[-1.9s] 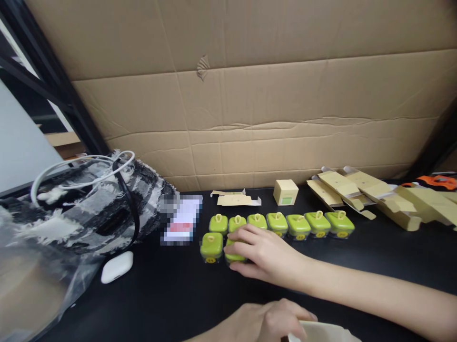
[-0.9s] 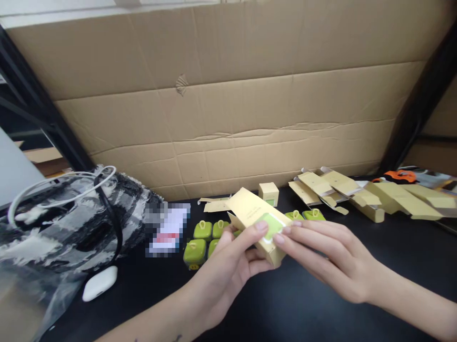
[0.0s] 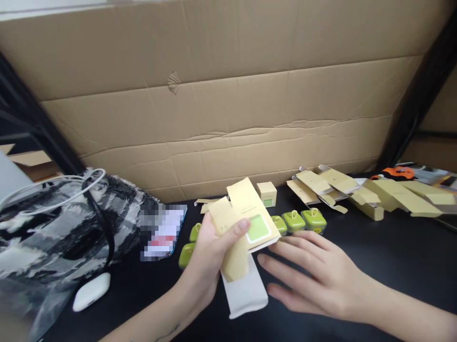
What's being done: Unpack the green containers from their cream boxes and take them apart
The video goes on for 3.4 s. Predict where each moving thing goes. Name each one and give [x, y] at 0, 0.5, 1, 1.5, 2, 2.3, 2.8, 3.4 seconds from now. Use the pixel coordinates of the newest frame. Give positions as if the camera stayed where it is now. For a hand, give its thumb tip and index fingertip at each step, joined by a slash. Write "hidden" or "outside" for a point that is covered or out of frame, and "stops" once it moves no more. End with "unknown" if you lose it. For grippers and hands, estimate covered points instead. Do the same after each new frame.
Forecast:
cream carton with green label: [243, 237] [245, 207] [217, 201] [218, 209] stops
cream carton with green label: [267, 194] [267, 194] [267, 194] [266, 187] [265, 284] [264, 292] [275, 290] [269, 286]
green brush lid with loop: hidden hidden hidden hidden hidden hidden [262, 278] [290, 227]
left hand: [250, 215]/[235, 201] [268, 249]/[244, 228] [300, 335]/[295, 297] [286, 315]/[292, 291] [266, 296]/[266, 256] [252, 303]/[261, 261] [260, 291]/[265, 292] [259, 304]/[258, 268]
right hand: [273, 284]/[262, 264] [256, 194]/[256, 184] [227, 184]/[227, 181] [266, 193]/[262, 179] [277, 292]/[262, 259] outside/[294, 288] [279, 296]/[268, 281] [298, 220]/[296, 227]

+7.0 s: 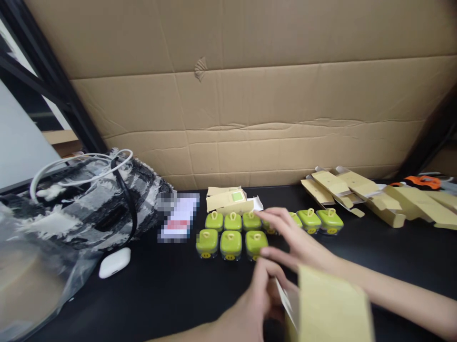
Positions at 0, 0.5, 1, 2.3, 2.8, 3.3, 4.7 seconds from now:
cream carton with green label: [231, 200] [231, 200] [231, 200] [231, 200] [233, 203] [239, 204] [277, 195]
cream carton with green label: [328, 308] [283, 220] [276, 186] [285, 180] [248, 181] [238, 198] [285, 186]
flattened cream carton: hidden hidden hidden hidden [221, 207] [226, 207] [273, 202]
left hand: outside/[285, 296] [285, 208]/[277, 206] [279, 178]/[273, 180] [291, 178]/[287, 172] [229, 194]/[230, 191] [223, 199]/[225, 195] [282, 167]/[278, 160]
right hand: [264, 246]/[254, 214] [312, 251]/[302, 247] [323, 230]/[333, 233] [301, 176]/[293, 166] [247, 172]/[241, 169] [239, 195]/[236, 190] [333, 223]/[320, 223]

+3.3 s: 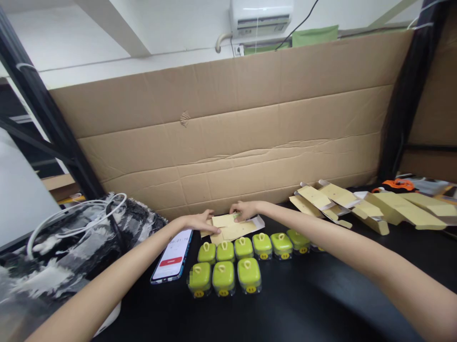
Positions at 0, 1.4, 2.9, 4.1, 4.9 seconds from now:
cream carton with green label: [234, 231] [271, 216] stops
cream carton with green label: [233, 224] [276, 205] stops
flattened cream carton: [223, 236] [266, 224] stops
green brush lid with loop: [223, 275] [223, 275] [223, 275] [235, 293] [245, 306]
green brush lid with loop: [248, 272] [248, 272] [284, 241] [299, 310] [299, 310]
clear cup with smiley sticker: [224, 291] [224, 291] hidden [225, 277] [230, 272]
clear cup with smiley sticker: [250, 287] [250, 287] [272, 304] [257, 274] [257, 274]
left hand: [217, 228]/[220, 222] [265, 190]/[261, 184] [276, 315]/[269, 279] [228, 290]/[226, 262] [205, 296]/[202, 269]
right hand: [234, 221]/[231, 216] [318, 241]/[306, 242] [285, 226]/[287, 230] [232, 280]/[238, 285] [199, 272]/[203, 274]

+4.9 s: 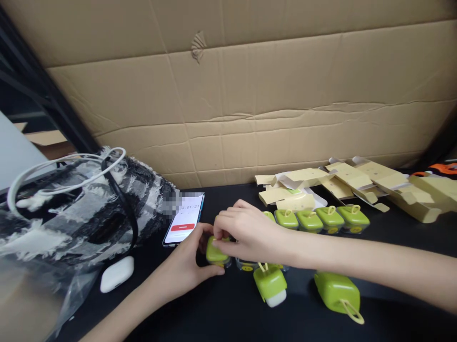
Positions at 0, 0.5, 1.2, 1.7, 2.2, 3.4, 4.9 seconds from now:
green brush lid with loop: [217, 251] [246, 295] [245, 279] stops
green brush lid with loop: [225, 222] [225, 222] [242, 202] [321, 250] stops
green brush lid with loop: [244, 221] [244, 221] [244, 221] [244, 221] [244, 215] [353, 239] [353, 239]
green brush lid with loop: [264, 221] [264, 221] [264, 221] [264, 221] [264, 221] [266, 219] [361, 268]
green brush lid with loop: [268, 218] [268, 218] [268, 218] [268, 218] hidden hidden [389, 230]
clear cup with smiley sticker: [216, 264] [220, 252] [226, 251] stops
clear cup with smiley sticker: [225, 233] [225, 233] [224, 220] [231, 215] stops
left hand: [223, 266]/[217, 239] [220, 286]/[218, 235] [228, 230]/[230, 195] [246, 236]/[255, 203] [248, 229]/[248, 191] [263, 230]/[267, 184] [316, 226]/[305, 182]
right hand: [217, 243]/[223, 247] [235, 274]/[243, 275] [249, 192]/[250, 195] [280, 219]/[278, 222] [247, 205]/[247, 210] [267, 213]/[266, 217] [396, 217]/[395, 223]

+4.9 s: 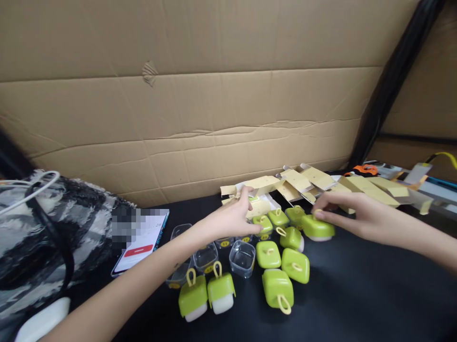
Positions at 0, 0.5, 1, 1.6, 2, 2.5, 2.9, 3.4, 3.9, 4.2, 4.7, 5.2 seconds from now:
green brush lid with loop: [193, 298] [193, 298] [193, 298] [193, 298] [193, 298] [193, 298] [193, 298] [193, 298] [193, 298] [194, 299] [197, 288] [229, 288]
green brush lid with loop: [263, 225] [263, 224] [314, 230] [332, 256] stops
green brush lid with loop: [278, 219] [278, 219] [278, 219] [284, 215] [288, 206] [344, 229] [339, 228] stops
green brush lid with loop: [296, 215] [296, 215] [296, 215] [296, 215] [296, 215] [296, 215] [304, 215] [323, 206] [315, 212] stops
left hand: [262, 232]/[255, 192] [265, 238]/[261, 195] [266, 241]/[263, 196] [282, 227]/[281, 195] [282, 230]/[277, 187] [299, 221]/[293, 204] [302, 217]/[299, 208] [297, 210]/[281, 169] [192, 261]/[201, 246] [194, 312]/[206, 273] [194, 305]/[214, 274] [235, 304]/[234, 272]
right hand: [314, 216]/[317, 221] [262, 221]/[261, 219] [313, 219]/[311, 224] [275, 213]/[275, 211] [287, 196]/[285, 199] [334, 214]/[331, 216] [294, 208]/[295, 210] [321, 197]/[322, 200] [315, 205]/[313, 207] [299, 223]/[288, 222] [250, 321]/[224, 302] [252, 318]/[248, 283]

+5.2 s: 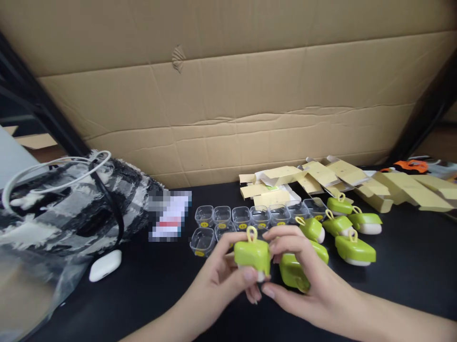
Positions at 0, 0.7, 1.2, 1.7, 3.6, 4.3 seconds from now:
green brush lid with loop: [252, 258] [242, 288] [251, 315] outside [198, 196] [180, 225]
clear cup with smiley sticker: [259, 240] [259, 240] [259, 240] [259, 240] [259, 240] [240, 216]
clear cup with smiley sticker: [241, 218] [241, 218] [241, 218] [241, 218] [230, 197] [227, 199]
left hand: [258, 271]/[254, 248] [266, 323]/[250, 270] outside/[271, 279] outside/[255, 331] [199, 197]/[198, 189] [188, 227]/[185, 219]
right hand: [270, 287]/[269, 257] [271, 313]/[250, 300] outside/[236, 318] [233, 255]/[220, 237] [229, 206]/[229, 199] [229, 212]/[227, 207]

